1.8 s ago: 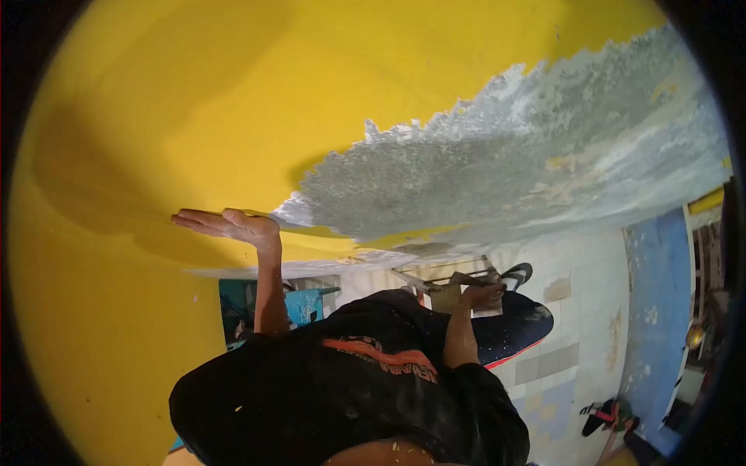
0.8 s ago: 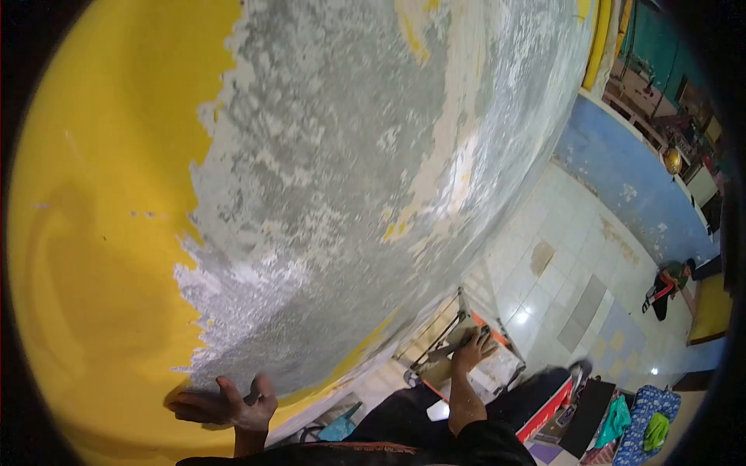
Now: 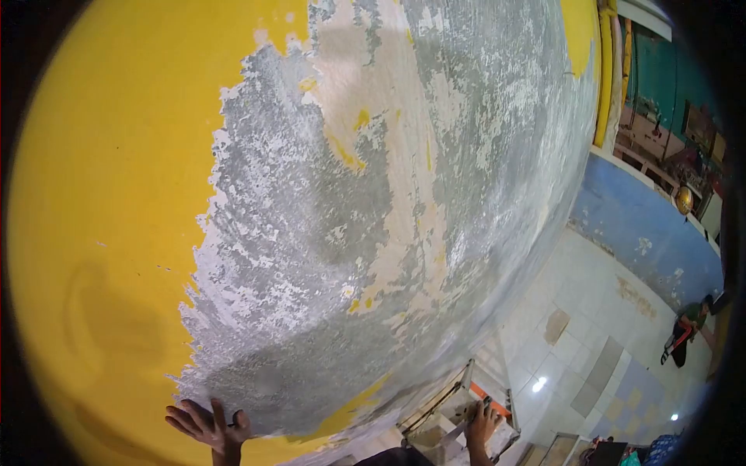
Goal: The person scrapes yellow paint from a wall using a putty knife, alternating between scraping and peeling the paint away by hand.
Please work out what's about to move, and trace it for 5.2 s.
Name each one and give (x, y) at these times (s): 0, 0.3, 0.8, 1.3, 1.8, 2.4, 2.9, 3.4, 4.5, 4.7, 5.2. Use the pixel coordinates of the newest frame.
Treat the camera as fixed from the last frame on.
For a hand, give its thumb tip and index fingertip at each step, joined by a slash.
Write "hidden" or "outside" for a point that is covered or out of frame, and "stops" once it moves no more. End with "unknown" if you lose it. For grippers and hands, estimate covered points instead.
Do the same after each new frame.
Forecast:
metal putty knife with dark handle: (458, 429) (465, 424) (474, 415) (477, 414) (470, 422) (463, 427) (460, 430) (464, 426) (370, 439) (324, 447) (324, 442)
left hand: (237, 411)/(211, 395) (238, 414)/(213, 399) (270, 412)/(233, 405) (262, 416)/(229, 410) (280, 429)/(260, 425) (279, 435)/(261, 431) (274, 438)/(251, 437) (275, 437)/(253, 433) (312, 454)/(290, 453) (321, 451)/(330, 440) (312, 442)/(324, 439)
right hand: (474, 414)/(481, 405) (475, 419)/(482, 403) (473, 419)/(481, 402) (473, 418)/(482, 402) (474, 418)/(483, 405) (473, 419)/(480, 409) (470, 419)/(484, 406) (475, 418)/(480, 404) (357, 449)/(362, 450) (339, 456)/(352, 461) (339, 455)/(350, 459)

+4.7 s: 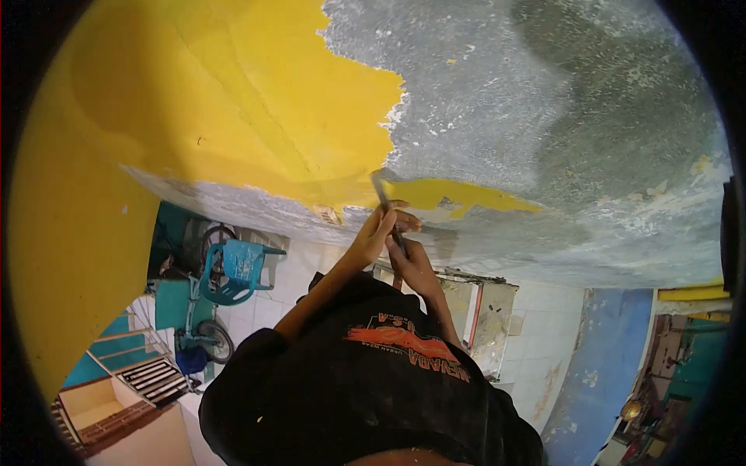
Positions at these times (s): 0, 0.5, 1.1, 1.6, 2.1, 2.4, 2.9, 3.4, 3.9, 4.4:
metal putty knife with dark handle: (388, 212) (399, 206) (411, 221) (397, 204) (394, 204) (403, 227) (390, 195) (392, 206) (396, 210) (400, 215)
left hand: (389, 213)/(408, 210) (388, 191)/(405, 202) (400, 204)/(418, 222) (385, 186)/(403, 200) (384, 185)/(402, 198) (395, 207)/(408, 218) (389, 183)/(400, 196) (392, 193)/(402, 208) (397, 199)/(401, 220) (402, 207)/(409, 226)
right hand: (393, 240)/(394, 259) (400, 239)/(400, 256) (407, 253)/(408, 269) (395, 230)/(399, 249) (392, 231)/(395, 245) (402, 263)/(406, 280) (383, 236)/(382, 240) (373, 259)/(378, 250) (379, 266)/(375, 269) (385, 257)/(377, 266)

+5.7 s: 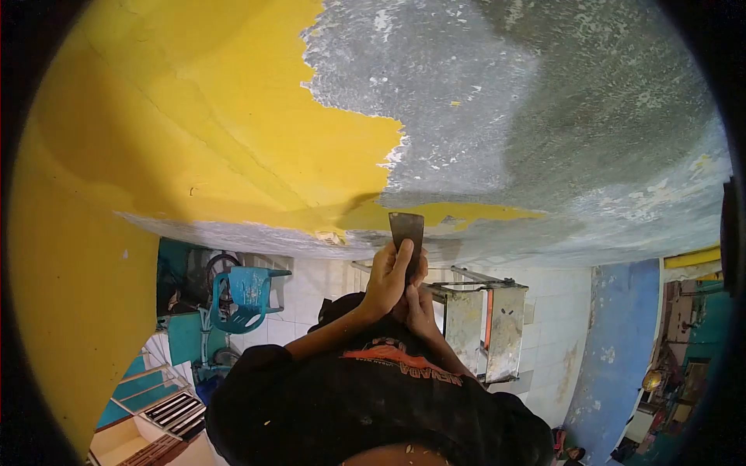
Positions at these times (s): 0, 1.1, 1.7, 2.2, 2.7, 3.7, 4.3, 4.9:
metal putty knife with dark handle: (408, 245) (440, 277) (404, 261) (399, 241) (401, 248) (399, 222) (403, 224) (407, 239)
left hand: (409, 238)/(422, 258) (443, 284)/(439, 282) (409, 258)/(415, 269) (392, 228)/(409, 244) (401, 238)/(411, 256) (399, 206)/(414, 229) (404, 224)/(414, 247) (407, 234)/(416, 249)
right hand: (411, 283)/(404, 303) (519, 301)/(545, 310) (472, 290)/(501, 288) (414, 270)/(404, 293) (401, 276)/(394, 294) (408, 253)/(397, 277) (411, 264)/(397, 287) (415, 271)/(404, 288)

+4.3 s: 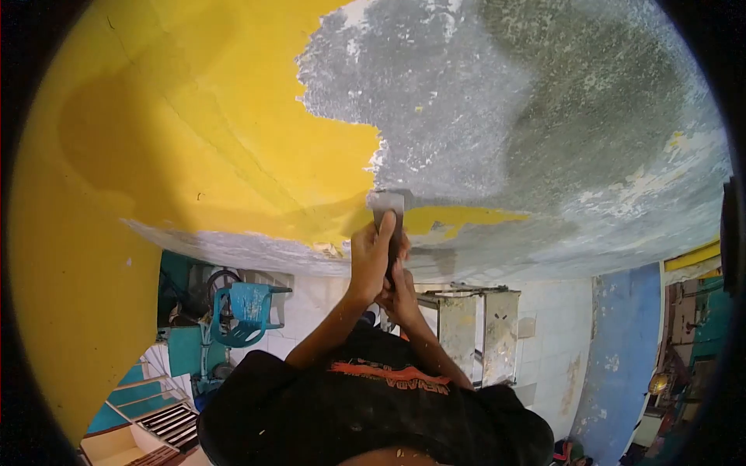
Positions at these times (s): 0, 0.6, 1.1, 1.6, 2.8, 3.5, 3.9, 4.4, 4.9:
metal putty knife with dark handle: (390, 226) (395, 240) (390, 246) (382, 246) (384, 230) (394, 245) (393, 238) (396, 243) (430, 257)
left hand: (390, 223)/(400, 246) (394, 234)/(403, 249) (390, 236)/(398, 254) (382, 237)/(394, 253) (383, 233)/(392, 248) (387, 231)/(403, 246) (386, 230)/(405, 247) (389, 230)/(405, 249) (426, 317)/(415, 308)
right hand: (400, 264)/(387, 287) (404, 271)/(395, 289) (396, 272)/(392, 294) (391, 269)/(385, 292) (393, 262)/(386, 285) (402, 270)/(399, 293) (406, 269)/(405, 295) (406, 270)/(404, 296) (429, 284)/(425, 295)

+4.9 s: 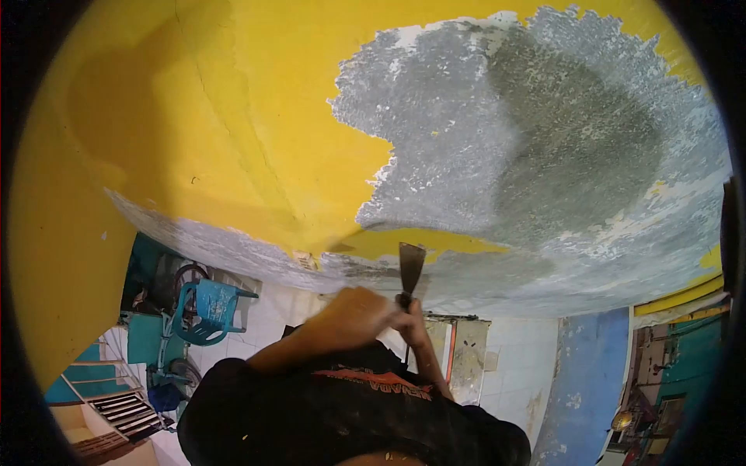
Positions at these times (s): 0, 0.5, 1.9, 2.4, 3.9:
metal putty knife with dark handle: (409, 277) (433, 272) (377, 251) (384, 237) (382, 250)
left hand: (407, 331)/(395, 322) outside (361, 250)/(376, 255) (383, 240)/(393, 263) (383, 254)/(394, 270)
right hand: (406, 303)/(400, 315) (419, 301)/(410, 318) (383, 280)/(367, 297) (383, 276)/(383, 255) (385, 284)/(377, 303)

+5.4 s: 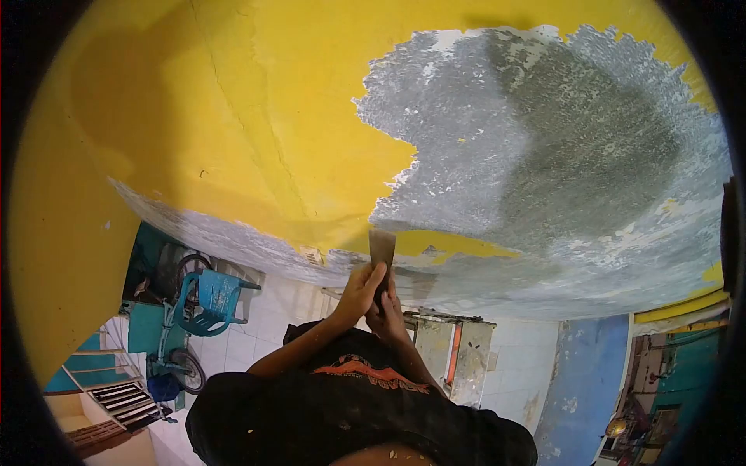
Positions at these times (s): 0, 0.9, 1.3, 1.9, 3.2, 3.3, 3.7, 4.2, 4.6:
metal putty knife with dark handle: (381, 262) (391, 252) (393, 211) (380, 247) (379, 274) (378, 246) (381, 253) (382, 264) (420, 279)
left hand: (381, 265)/(388, 279) (392, 253)/(399, 269) (393, 210)/(404, 230) (381, 243)/(388, 262) (380, 265)/(388, 284) (380, 242)/(387, 262) (383, 246)/(389, 271) (398, 277)/(389, 260) (432, 288)/(432, 276)
right hand: (384, 289)/(377, 306) (393, 286)/(383, 273) (400, 250)/(390, 228) (382, 275)/(378, 293) (387, 296)/(378, 316) (384, 281)/(378, 306) (384, 287)/(376, 304) (385, 290)/(381, 305) (416, 303)/(407, 314)

